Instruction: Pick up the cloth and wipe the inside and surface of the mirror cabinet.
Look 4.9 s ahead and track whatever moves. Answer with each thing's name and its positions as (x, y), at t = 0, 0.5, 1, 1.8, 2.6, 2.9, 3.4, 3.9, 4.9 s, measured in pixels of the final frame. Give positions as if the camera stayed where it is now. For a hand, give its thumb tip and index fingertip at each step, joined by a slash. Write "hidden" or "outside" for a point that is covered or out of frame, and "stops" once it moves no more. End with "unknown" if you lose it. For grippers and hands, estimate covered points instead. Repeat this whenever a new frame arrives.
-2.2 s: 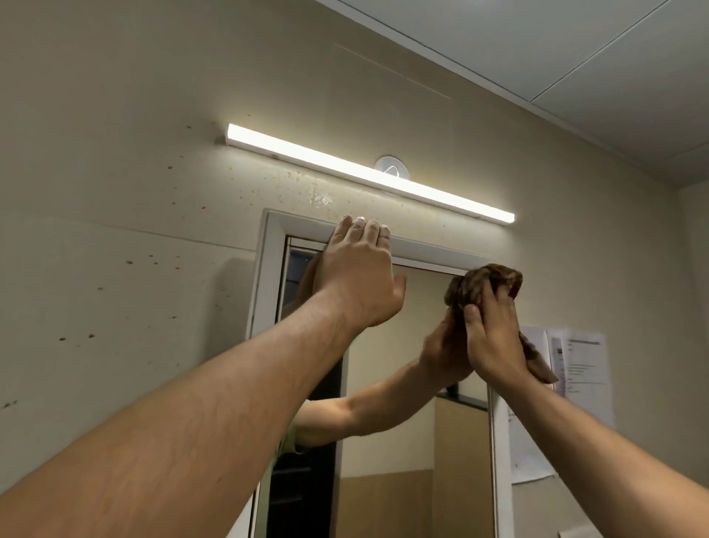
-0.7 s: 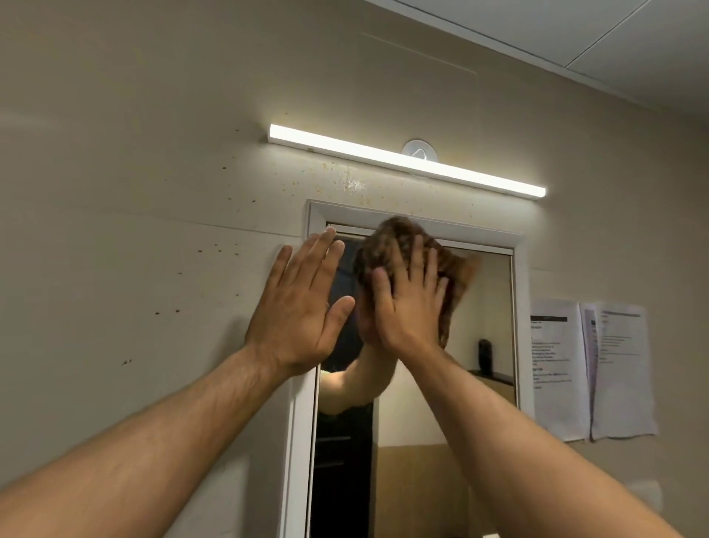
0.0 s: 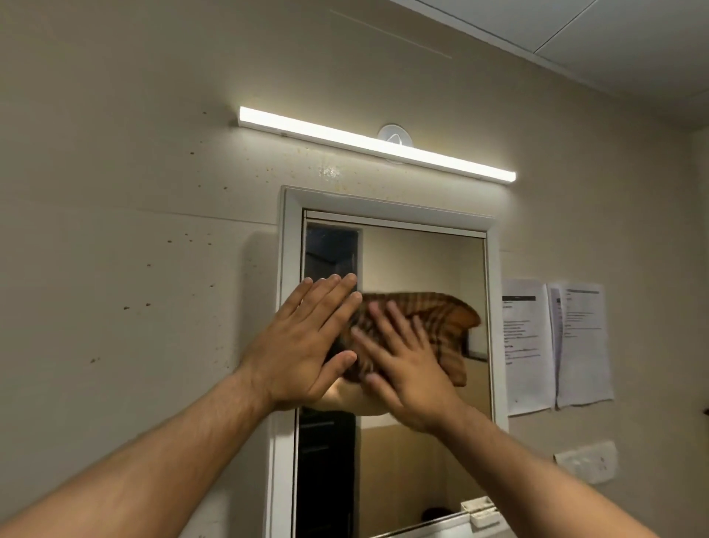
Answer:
brown checkered cloth: (419, 327) (389, 388) (334, 428) outside outside (377, 481) (319, 220) (309, 484) (332, 324)
left hand: (352, 350)/(354, 292) (338, 366)/(342, 307) (319, 396)/(321, 327) outside/(375, 510) (345, 519)/(357, 526) (341, 461)/(329, 424) (276, 274)/(254, 242) (298, 373)/(272, 322) (284, 330)/(264, 284)
right hand: (367, 367)/(359, 322) (328, 429)/(320, 381) (305, 473)/(285, 428) (403, 463)/(396, 492) outside/(416, 467) (367, 485)/(373, 453) (301, 241)/(323, 192) (299, 505)/(305, 435) (308, 344)/(334, 293)

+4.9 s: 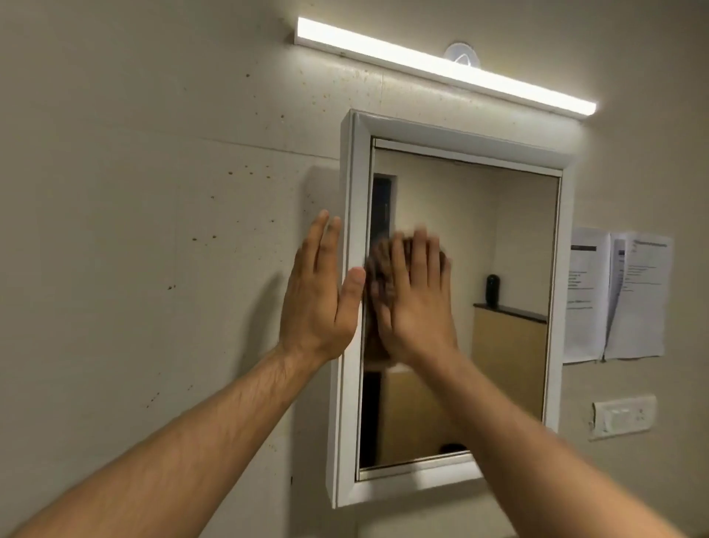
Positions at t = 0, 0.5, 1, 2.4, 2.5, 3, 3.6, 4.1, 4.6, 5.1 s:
brown checkered cloth: (399, 261) (388, 442) (417, 181) (481, 226) (480, 187) (469, 427) (501, 340) (516, 201) (513, 413) (534, 196)
left hand: (357, 263)/(332, 218) (377, 290)/(359, 229) (388, 282)/(378, 221) (471, 280)/(463, 227) (480, 258)/(471, 202) (472, 306)/(472, 254) (492, 289)/(488, 236) (492, 253)/(484, 200) (506, 286)/(505, 229) (500, 316)/(495, 258)
right hand: (375, 279)/(401, 230) (372, 458)/(394, 408) (400, 196)/(429, 152) (464, 245)/(489, 200) (467, 205)/(489, 161) (454, 445)/(472, 390) (490, 350)/(519, 307) (503, 209)/(530, 171) (494, 429)/(522, 371) (525, 204)/(558, 168)

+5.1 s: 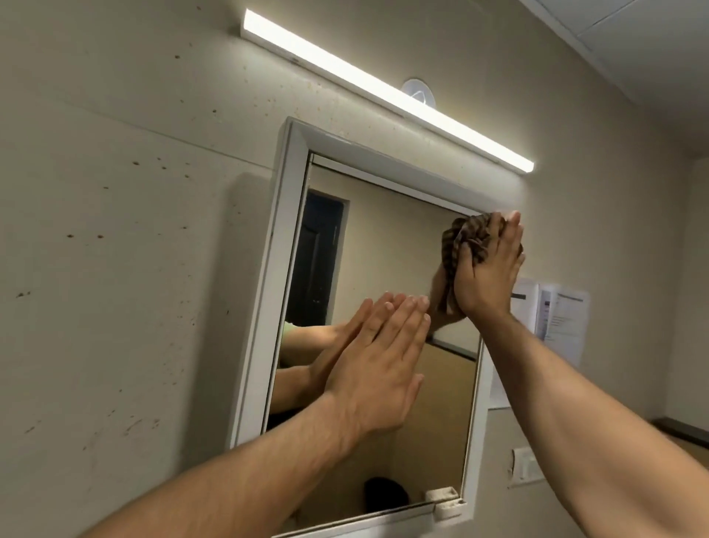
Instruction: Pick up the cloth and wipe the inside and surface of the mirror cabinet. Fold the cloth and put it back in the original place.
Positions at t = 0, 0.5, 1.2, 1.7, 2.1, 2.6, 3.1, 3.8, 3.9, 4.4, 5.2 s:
brown checkered cloth: (474, 238) (444, 473) (270, 537) (233, 443) outside outside outside outside outside outside outside
left hand: (428, 363)/(429, 300) (378, 474)/(376, 393) (230, 518)/(226, 433) (185, 486)/(168, 416) outside/(216, 462) unknown
right hand: (466, 245)/(499, 214) (428, 482)/(471, 455) outside/(267, 494) (224, 472)/(226, 422) outside outside outside outside outside outside outside

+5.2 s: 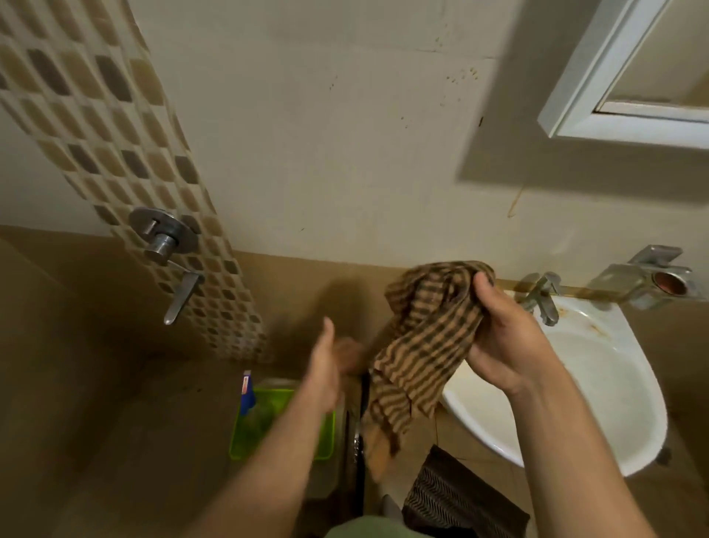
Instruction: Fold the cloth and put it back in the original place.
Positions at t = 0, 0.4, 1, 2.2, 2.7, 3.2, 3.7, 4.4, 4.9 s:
brown checkered cloth: (427, 338) (459, 329) (457, 347) (489, 353) (486, 366) (505, 371) (439, 377) (369, 400) (333, 413)
left hand: (332, 317)/(358, 341) (412, 378)/(421, 400) (425, 393)/(439, 396) (411, 352)/(434, 368) (382, 324)/(395, 346) (396, 354)/(404, 366) (342, 327)/(342, 308) (280, 365)/(279, 362) (266, 364)/(252, 393)
right hand: (471, 279)/(441, 280) (504, 290)/(476, 283) (511, 295)/(495, 299) (537, 319)/(502, 310) (551, 317)/(515, 325) (563, 330)/(526, 337) (532, 361)/(524, 364) (470, 391)/(474, 386) (401, 360)/(407, 378)

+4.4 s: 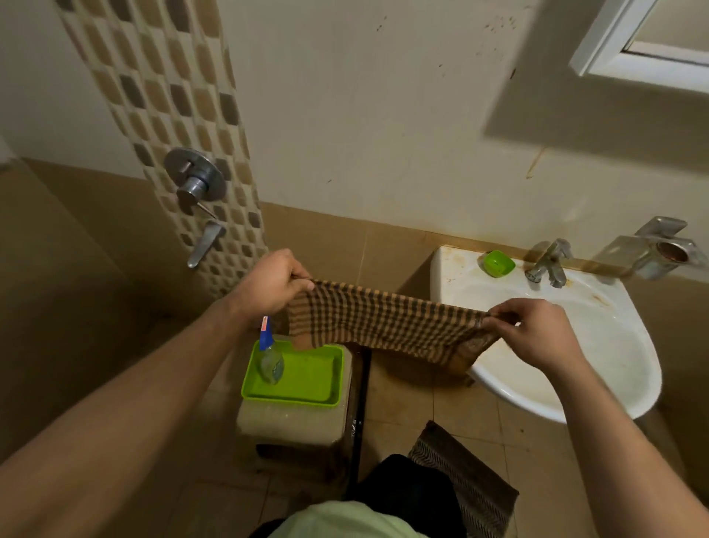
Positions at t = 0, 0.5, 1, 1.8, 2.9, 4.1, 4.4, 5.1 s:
brown checkered cloth: (390, 324) (358, 329) (330, 360) (304, 341) (321, 282) (331, 341) (331, 343) (322, 390)
left hand: (309, 286)/(308, 285) (298, 283)/(284, 306) (340, 343)/(343, 334) (278, 331)/(277, 323) (282, 293)/(281, 279) (274, 316)/(311, 329) (303, 330)/(306, 324) (293, 386)/(293, 376)
right hand: (484, 321)/(489, 317) (424, 284)/(428, 302) (353, 337)/(338, 324) (353, 320)/(345, 320) (352, 306)/(351, 267) (374, 323)/(370, 306) (366, 342)/(377, 327) (347, 389)/(350, 376)

